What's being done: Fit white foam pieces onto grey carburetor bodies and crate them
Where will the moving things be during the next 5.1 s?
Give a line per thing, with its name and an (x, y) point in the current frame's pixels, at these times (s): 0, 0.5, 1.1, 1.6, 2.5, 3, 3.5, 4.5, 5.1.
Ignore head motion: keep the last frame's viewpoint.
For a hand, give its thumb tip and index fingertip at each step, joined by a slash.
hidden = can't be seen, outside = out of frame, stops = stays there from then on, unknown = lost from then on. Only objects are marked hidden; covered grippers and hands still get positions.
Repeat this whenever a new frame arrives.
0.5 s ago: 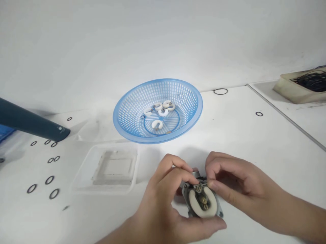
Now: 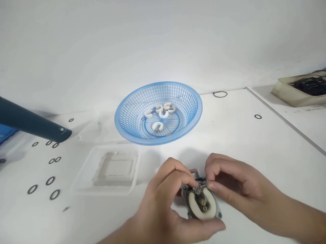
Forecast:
left hand: (217, 234)/(197, 191) (222, 240)/(197, 190) outside/(200, 195) outside/(194, 197) (211, 224)/(193, 189) (202, 216)/(196, 184) (201, 210)/(198, 187) (199, 212)/(199, 190) (202, 217)/(199, 191)
right hand: (206, 181)/(214, 191) (207, 186)/(214, 193) (207, 191)/(215, 197) (209, 189)/(210, 194) (203, 183)/(209, 190) (209, 185)/(212, 193) (215, 191)/(213, 197) (207, 190)/(215, 203) (205, 192)/(209, 197)

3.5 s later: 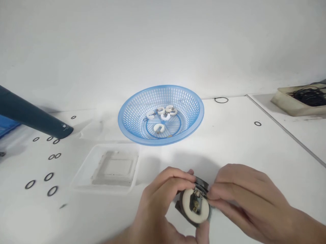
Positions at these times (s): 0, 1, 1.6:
left hand: (199, 212)/(198, 188) (198, 215)/(199, 192) (200, 220)/(198, 192)
right hand: (215, 193)/(212, 200) (206, 192)/(213, 206) (204, 194)/(208, 200)

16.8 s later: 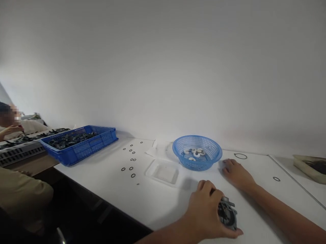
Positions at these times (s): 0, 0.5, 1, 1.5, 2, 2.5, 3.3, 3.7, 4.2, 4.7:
grey carburetor body with white foam piece: hidden (196, 180) (192, 187) stops
bare grey carburetor body: (227, 213) (220, 198) stops
left hand: (244, 241)/(226, 196) (230, 227)/(206, 179) (199, 205)/(186, 176) (195, 202)/(191, 192) (193, 200)/(190, 193) (195, 202)/(191, 196) stops
right hand: (222, 168)/(223, 163) (222, 168)/(224, 163) (225, 174)/(226, 166) (226, 174)/(227, 166) (227, 175)/(227, 167) stops

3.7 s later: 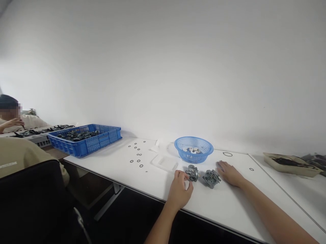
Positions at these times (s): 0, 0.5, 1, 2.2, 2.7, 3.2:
bare grey carburetor body: (211, 179) (211, 179) (211, 179) (210, 178) (213, 169) (213, 169)
right hand: (216, 171)/(216, 164) (216, 171)/(216, 164) (216, 171)/(216, 164) (211, 187)/(204, 171) (210, 173)/(213, 170) (211, 172)/(216, 157)

